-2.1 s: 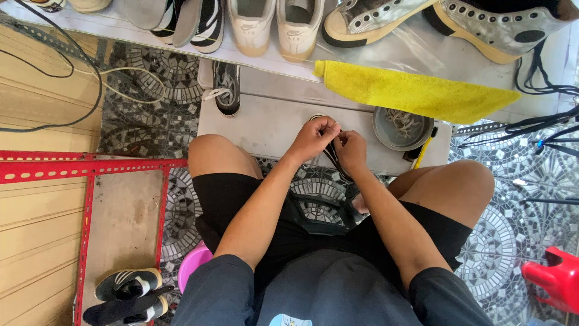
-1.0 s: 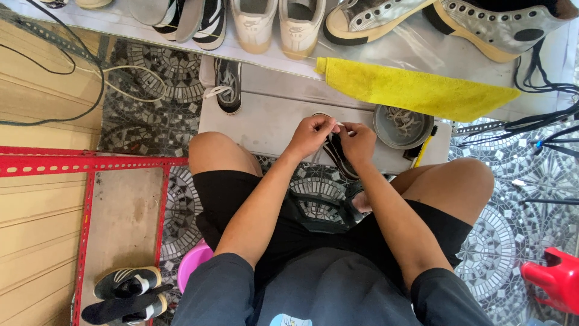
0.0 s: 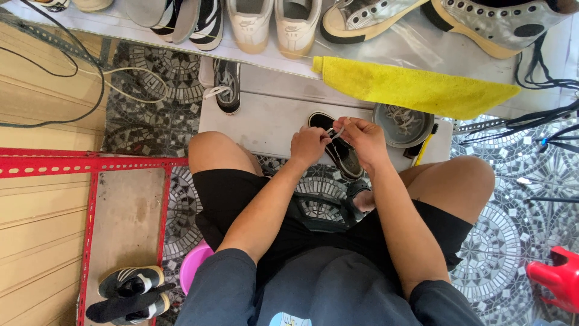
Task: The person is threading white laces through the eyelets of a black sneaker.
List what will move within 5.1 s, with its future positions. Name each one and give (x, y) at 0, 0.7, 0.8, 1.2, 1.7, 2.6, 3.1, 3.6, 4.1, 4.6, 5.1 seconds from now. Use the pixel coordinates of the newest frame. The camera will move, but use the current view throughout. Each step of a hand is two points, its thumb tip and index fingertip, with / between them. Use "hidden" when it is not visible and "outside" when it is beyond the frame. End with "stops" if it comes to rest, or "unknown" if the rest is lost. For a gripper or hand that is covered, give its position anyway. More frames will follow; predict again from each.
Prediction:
white shoelace: (334, 134) (335, 132) (336, 131) (340, 129) stops
right hand: (346, 119)/(340, 119) (346, 112)/(338, 114) (348, 110)/(341, 112) (356, 104)/(348, 105) (361, 107)/(352, 107) (364, 111)/(352, 113) (365, 109)/(355, 110) (364, 111)/(355, 109) (365, 110)/(355, 109) (371, 115)/(354, 112) (348, 144)/(357, 109)

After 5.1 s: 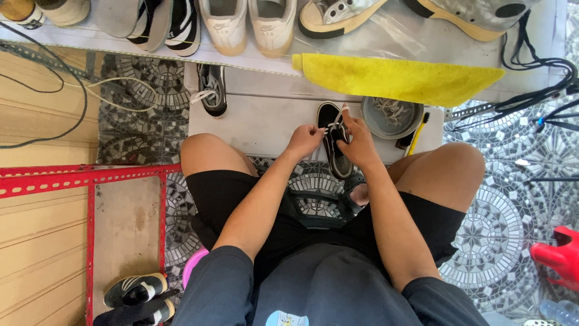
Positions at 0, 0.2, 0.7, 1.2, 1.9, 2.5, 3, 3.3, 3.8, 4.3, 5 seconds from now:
black low-top sneaker: (335, 141) (334, 140) (333, 139) (330, 139) (329, 142) stops
white shoelace: (334, 126) (332, 125) (329, 127) (327, 131) (327, 128) (325, 132) (319, 135) (317, 139) (318, 143) (325, 136) (325, 135)
left hand: (321, 130)/(322, 138) (321, 132)/(320, 141) (312, 134)/(315, 142) (301, 155)/(303, 163) (325, 140)/(319, 139) (317, 139)/(316, 145) (307, 145)/(306, 151) (302, 153)/(299, 159) (299, 167)/(295, 170) (325, 137)/(317, 140) (319, 141)/(318, 147)
right hand: (339, 141)/(345, 106) (343, 142)/(340, 109) (347, 136)/(344, 108) (349, 134)/(343, 112) (343, 140)/(334, 115) (342, 142)/(332, 122) (339, 139)/(326, 133) (336, 140)/(328, 139) (341, 140)/(336, 132) stops

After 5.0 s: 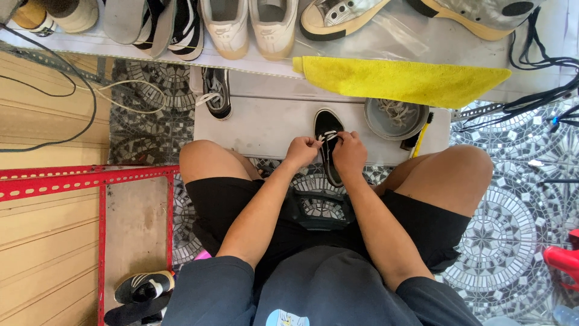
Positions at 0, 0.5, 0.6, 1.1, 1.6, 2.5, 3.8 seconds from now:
right hand: (341, 140)/(339, 135) (336, 136)/(336, 136) (334, 135)/(333, 134) (331, 143)/(330, 141) (328, 143)/(330, 141) (326, 142)/(329, 140) (327, 138)/(329, 133)

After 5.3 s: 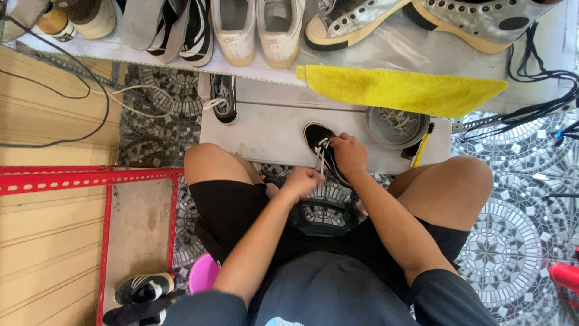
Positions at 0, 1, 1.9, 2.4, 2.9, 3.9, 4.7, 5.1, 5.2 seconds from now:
white shoelace: (323, 149) (325, 151) (323, 150) (322, 150) (320, 151) (320, 153) (314, 153) (302, 157) (302, 159)
left hand: (322, 178)/(322, 182) (320, 158)/(317, 158) (318, 157)/(315, 158) (314, 156)/(311, 157) (313, 156)/(311, 156) (312, 164)/(312, 165) (296, 158)/(295, 165) (229, 156)/(223, 181) (222, 157)/(212, 187)
right hand: (332, 143)/(331, 142) (333, 159)/(336, 152) (332, 152)/(332, 150) stops

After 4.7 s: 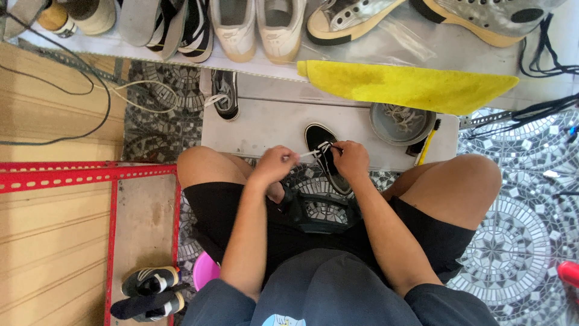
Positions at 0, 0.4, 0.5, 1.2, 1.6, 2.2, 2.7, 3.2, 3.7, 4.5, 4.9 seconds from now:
black low-top sneaker: (327, 158) (329, 160) (329, 160) (315, 169) (320, 169) (318, 162) (319, 162) (316, 163) stops
white shoelace: (317, 150) (302, 157) (301, 159) (359, 176) (329, 143) (307, 146) (314, 138) (317, 148) stops
left hand: (298, 156)/(297, 163) (226, 156)/(220, 181) (218, 158)/(209, 188) (338, 155)/(357, 178) (328, 151)/(327, 130) (303, 132)/(305, 133) (316, 138)/(317, 137) (315, 146)/(315, 147) (314, 151)/(312, 150) (316, 154)/(313, 154) (316, 155)/(315, 157)
right hand: (334, 148)/(334, 145) (334, 149)/(335, 146) (334, 149)/(335, 146) (322, 146)/(325, 149) (326, 150)/(325, 149) (322, 150)/(322, 149) (329, 151)/(327, 149) (325, 153)/(324, 152) stops

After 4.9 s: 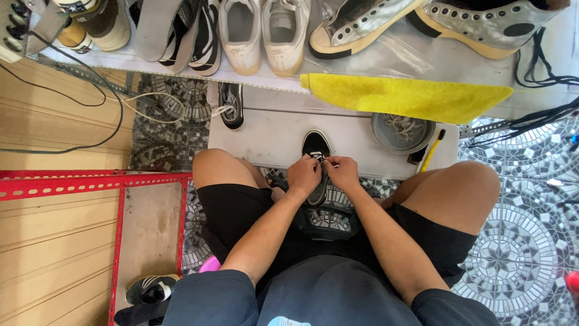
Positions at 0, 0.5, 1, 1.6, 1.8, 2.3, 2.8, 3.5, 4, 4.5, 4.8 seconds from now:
black low-top sneaker: (317, 168) (316, 168) (316, 167) (317, 159) (317, 159) (318, 159) (317, 159) (322, 160) (322, 160) (327, 159) (327, 159)
white shoelace: (318, 157) (319, 156) (321, 156) (317, 146) (316, 145) (317, 144) (314, 145) (319, 144) (320, 144) (325, 143) (326, 144)
left hand: (319, 163)/(319, 165) (321, 163)/(320, 164) (320, 161)/(319, 161) (305, 129)/(294, 138) (294, 123)/(284, 132) (296, 127)/(290, 132) (301, 135)/(296, 134) (296, 118)/(297, 119) (301, 112)/(300, 114) (307, 121)/(308, 120) (312, 124)/(314, 124)
right hand: (327, 160)/(326, 159) (324, 162)/(325, 160) (328, 157)/(327, 159) (343, 150)/(337, 153) (352, 152)/(345, 153) (348, 156)/(346, 153) (333, 152)/(334, 154) (345, 152)/(342, 156) (344, 155)/(339, 157) (343, 156)/(336, 165) (333, 151)/(336, 156)

